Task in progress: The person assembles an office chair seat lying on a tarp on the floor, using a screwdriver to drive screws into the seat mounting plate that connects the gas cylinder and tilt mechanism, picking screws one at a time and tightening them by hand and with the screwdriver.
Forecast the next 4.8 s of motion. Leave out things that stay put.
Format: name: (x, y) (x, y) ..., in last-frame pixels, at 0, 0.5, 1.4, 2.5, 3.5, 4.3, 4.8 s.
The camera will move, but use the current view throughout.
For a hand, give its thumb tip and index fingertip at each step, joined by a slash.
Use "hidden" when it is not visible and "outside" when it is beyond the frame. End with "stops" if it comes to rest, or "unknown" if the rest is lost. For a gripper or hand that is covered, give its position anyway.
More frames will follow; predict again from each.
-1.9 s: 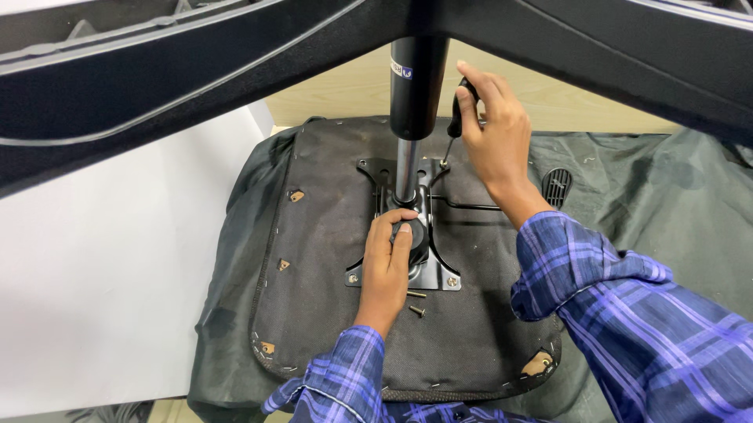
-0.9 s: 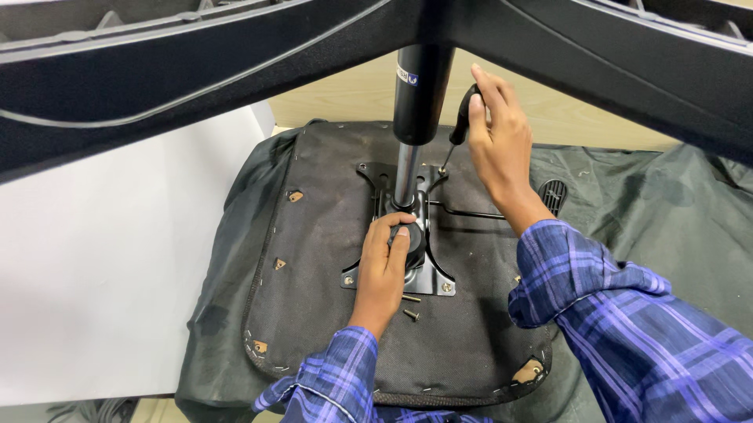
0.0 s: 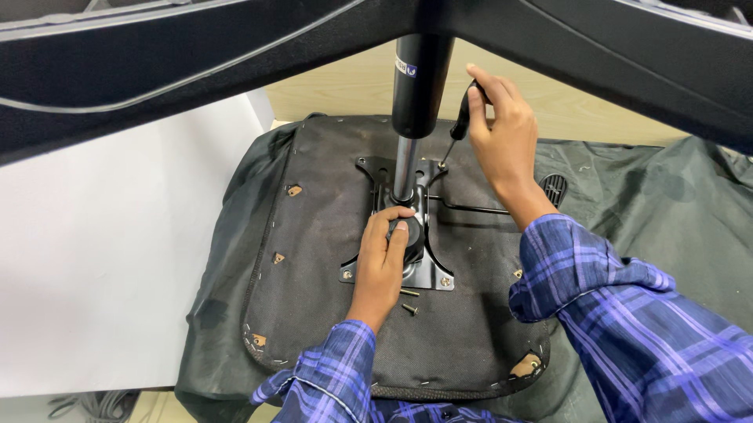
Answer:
right hand: (471, 87)/(470, 64) (462, 97)/(469, 74) (473, 89)/(479, 56) (467, 97)/(472, 76) (459, 96)/(463, 69) (461, 99)/(463, 77) (464, 100)/(469, 79)

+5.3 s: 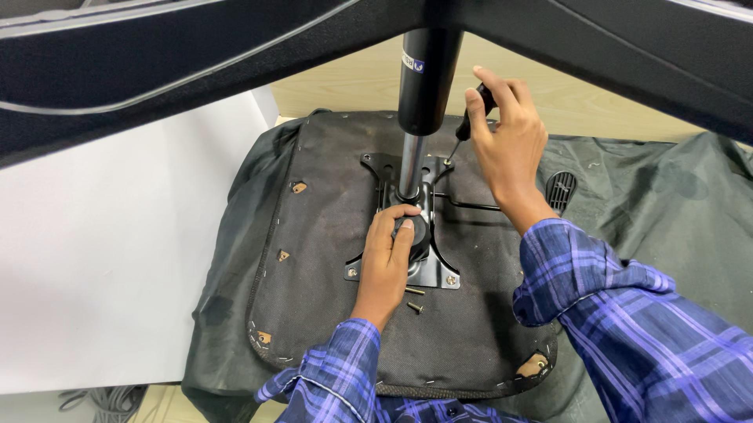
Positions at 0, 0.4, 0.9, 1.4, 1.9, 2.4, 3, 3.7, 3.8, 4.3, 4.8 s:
right hand: (471, 96)/(478, 74) (473, 95)/(478, 73) (487, 89)/(489, 56) (481, 85)/(484, 54) (472, 96)/(474, 76) (478, 90)/(480, 68) (479, 88)/(477, 58) (480, 86)/(477, 57) (480, 86)/(480, 50) (468, 88)/(482, 74) (484, 85)/(486, 49)

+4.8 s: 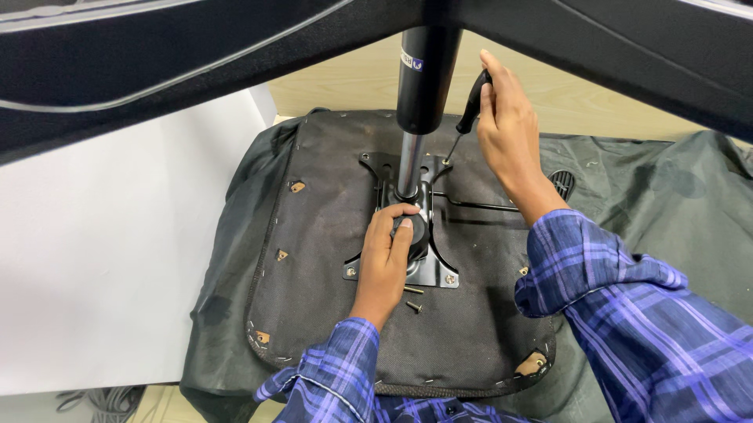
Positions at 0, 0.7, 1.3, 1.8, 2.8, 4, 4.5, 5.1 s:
black-handled screwdriver: (471, 114) (474, 116) (476, 116) (475, 117) (462, 153) (403, 236) stops
brass-colored screw: hidden hidden hidden hidden hidden (369, 295) (362, 296) (339, 209)
left hand: (407, 223)/(414, 212) (409, 223)/(415, 213) (409, 223)/(415, 213) (408, 223)/(415, 213) (406, 224)/(411, 214) (379, 306)/(367, 292) (372, 308)/(360, 295) (344, 214)/(337, 210)
right hand: (483, 85)/(485, 49) (473, 86)/(492, 68) (486, 86)/(492, 63) (474, 88)/(499, 82) (434, 135)/(457, 142) (381, 253)/(380, 229) stops

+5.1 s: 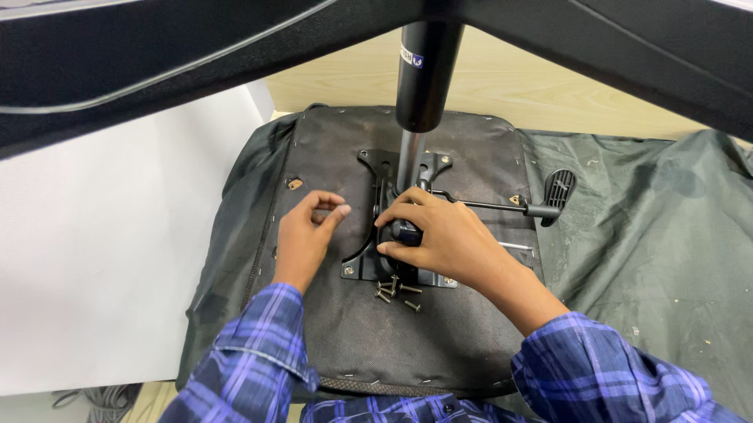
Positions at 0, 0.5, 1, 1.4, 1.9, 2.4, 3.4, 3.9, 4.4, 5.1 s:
brass-colored screw: (341, 206) (352, 158) (355, 154) (357, 151) stops
left hand: (347, 210)/(339, 207) (353, 155)/(350, 157) (361, 156)/(353, 155) (358, 152)/(354, 147) (360, 152)/(358, 146) (362, 158)/(361, 146) (362, 150)/(353, 148) (364, 149)/(348, 145) (352, 139)/(349, 143) (358, 143)/(352, 147)

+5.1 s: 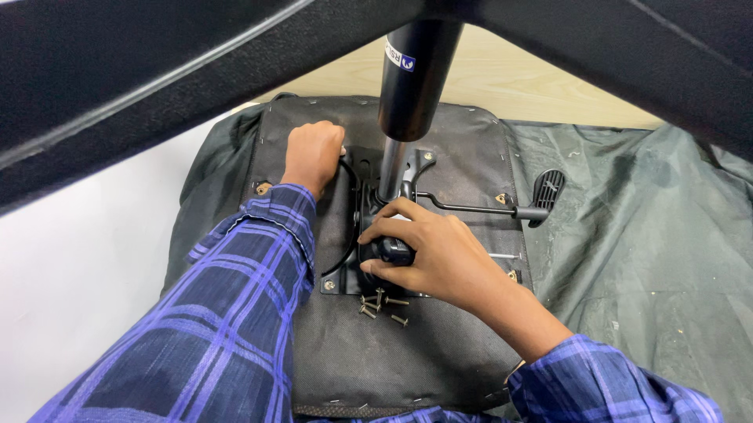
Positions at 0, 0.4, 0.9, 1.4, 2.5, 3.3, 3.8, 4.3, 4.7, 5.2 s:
black-handled screwdriver: (394, 250) (395, 250) (395, 250) (396, 250) (373, 216) (311, 227) (259, 173) (305, 178) (300, 166) (328, 111)
left hand: (339, 141)/(333, 145) (347, 146)/(330, 143) (340, 146)/(338, 143) (343, 147)/(332, 145) (378, 229)/(388, 229) (237, 195)/(270, 219) (211, 180)/(227, 184) (292, 178)/(286, 182) (290, 161)/(282, 170) (340, 89)/(311, 82)
right hand: (365, 273)/(366, 246) (366, 273)/(367, 245) (367, 273)/(368, 247) (368, 274)/(368, 246) (377, 258)/(362, 148) (356, 269)/(372, 233) (356, 245)/(369, 239) (361, 241)/(370, 236) stops

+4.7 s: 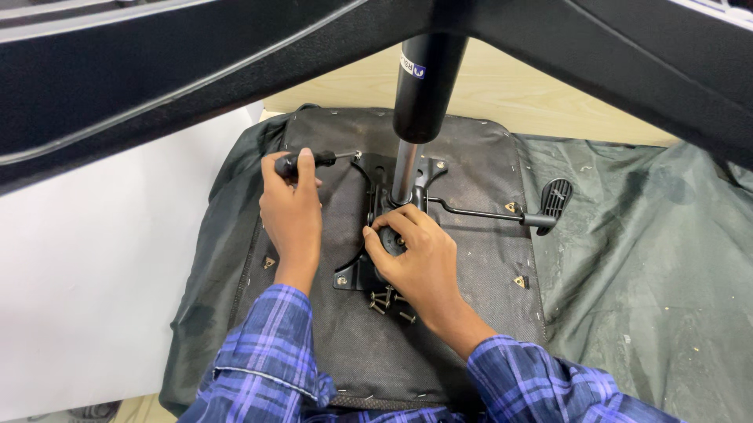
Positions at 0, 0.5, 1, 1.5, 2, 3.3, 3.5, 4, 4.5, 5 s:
black-handled screwdriver: (316, 161) (343, 110) (352, 105) (355, 96) (356, 84) stops
left hand: (307, 155)/(300, 164) (355, 90)/(329, 84) (349, 72)/(339, 71) (355, 67)/(348, 75) (370, 59)/(363, 61) (371, 56)/(365, 58) (366, 58)/(362, 63) (362, 59)/(356, 71) (373, 64)/(367, 78) (356, 53)/(357, 60)
right hand: (369, 229)/(378, 226) (369, 228)/(378, 225) (372, 226)/(381, 224) (371, 226)/(380, 222) (372, 226)/(381, 222) (372, 224)/(381, 220) (373, 224)/(382, 220) (388, 219)/(384, 221) (402, 215)/(384, 224) (403, 214)/(385, 223)

